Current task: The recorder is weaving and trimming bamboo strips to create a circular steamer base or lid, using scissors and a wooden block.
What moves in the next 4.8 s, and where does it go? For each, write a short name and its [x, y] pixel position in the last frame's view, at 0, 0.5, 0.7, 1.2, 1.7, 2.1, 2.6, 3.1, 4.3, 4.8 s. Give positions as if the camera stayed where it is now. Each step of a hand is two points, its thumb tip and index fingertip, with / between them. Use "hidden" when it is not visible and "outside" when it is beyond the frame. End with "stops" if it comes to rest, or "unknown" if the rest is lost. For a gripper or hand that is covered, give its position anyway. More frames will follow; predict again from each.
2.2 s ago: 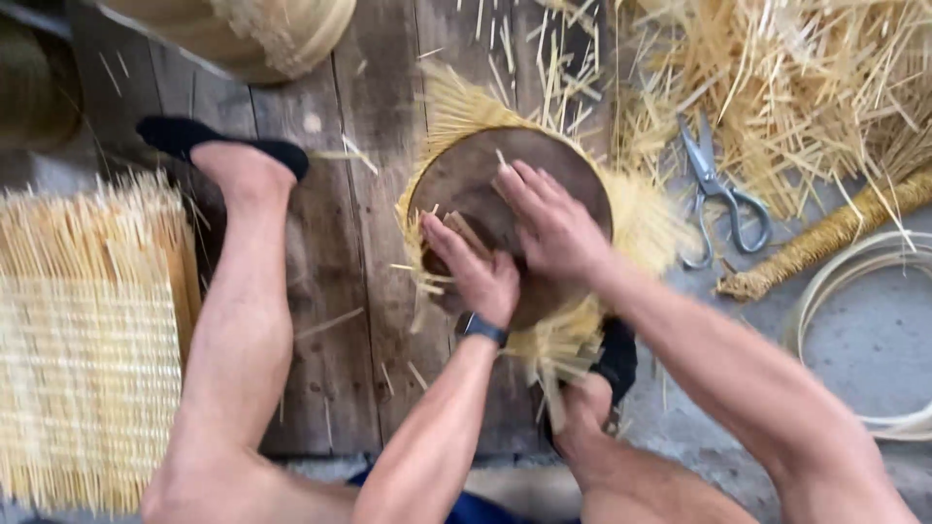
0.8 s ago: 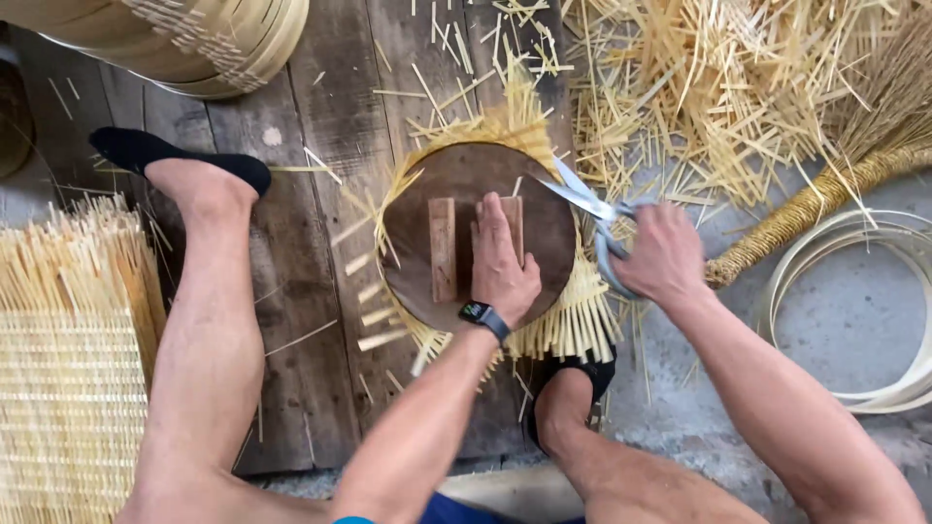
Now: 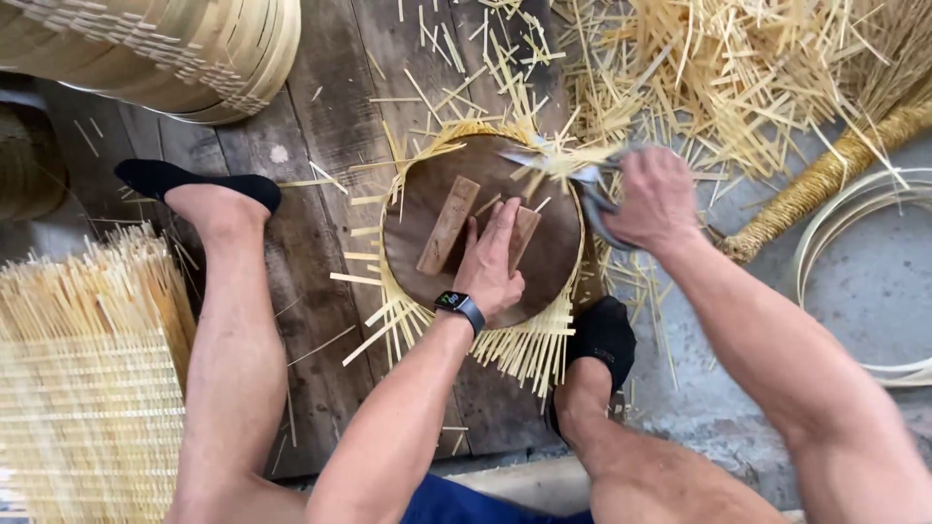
large metal scissors: [585, 175] [584, 158] [617, 172] [636, 176] [611, 179] [606, 171] [591, 165] [570, 163] [600, 166] [583, 171]
left hand: [510, 268]/[508, 192] [496, 270]/[522, 214] [488, 281]/[528, 233] [519, 213]/[425, 215] [530, 200]/[429, 206] [535, 217]/[438, 194] [536, 260]/[470, 187] [525, 286]/[500, 194] [491, 295]/[522, 247] [485, 298]/[521, 261]
right hand: [601, 188]/[639, 165] [614, 181]/[634, 164] [641, 192]/[659, 173] [651, 194]/[677, 174] [635, 195]/[656, 187] [633, 191]/[649, 170] [621, 181]/[646, 164] [591, 182]/[623, 157] [612, 193]/[653, 162] [604, 196]/[636, 167]

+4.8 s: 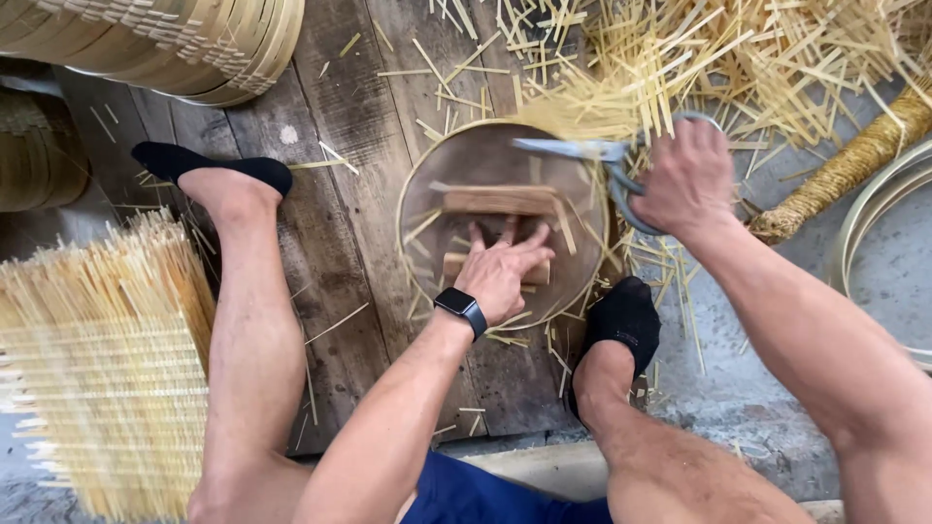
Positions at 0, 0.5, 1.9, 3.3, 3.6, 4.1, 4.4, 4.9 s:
large metal scissors: [612, 153] [594, 141] [737, 108] stops
round wooden mold with two handles: [501, 226] [505, 226] [506, 237] [530, 207] [534, 204] [511, 185] [561, 200] [594, 239]
round woven bamboo steamer base: [501, 226] [505, 226] [506, 237] [530, 207] [534, 204] [463, 166] [577, 145] [424, 104]
left hand: [507, 285]/[545, 248] [501, 306]/[541, 268] [552, 138]/[536, 130] [481, 287]/[485, 287] [487, 292]/[493, 292] [445, 268]/[440, 252] [487, 225]/[494, 179] [325, 97]/[312, 59]
right hand: [635, 178]/[671, 147] [634, 178]/[651, 130] [600, 242]/[612, 235] [622, 255]/[616, 251] [623, 257]/[616, 245] [559, 242]/[585, 179] [570, 209]/[570, 181] [646, 257]/[632, 239]

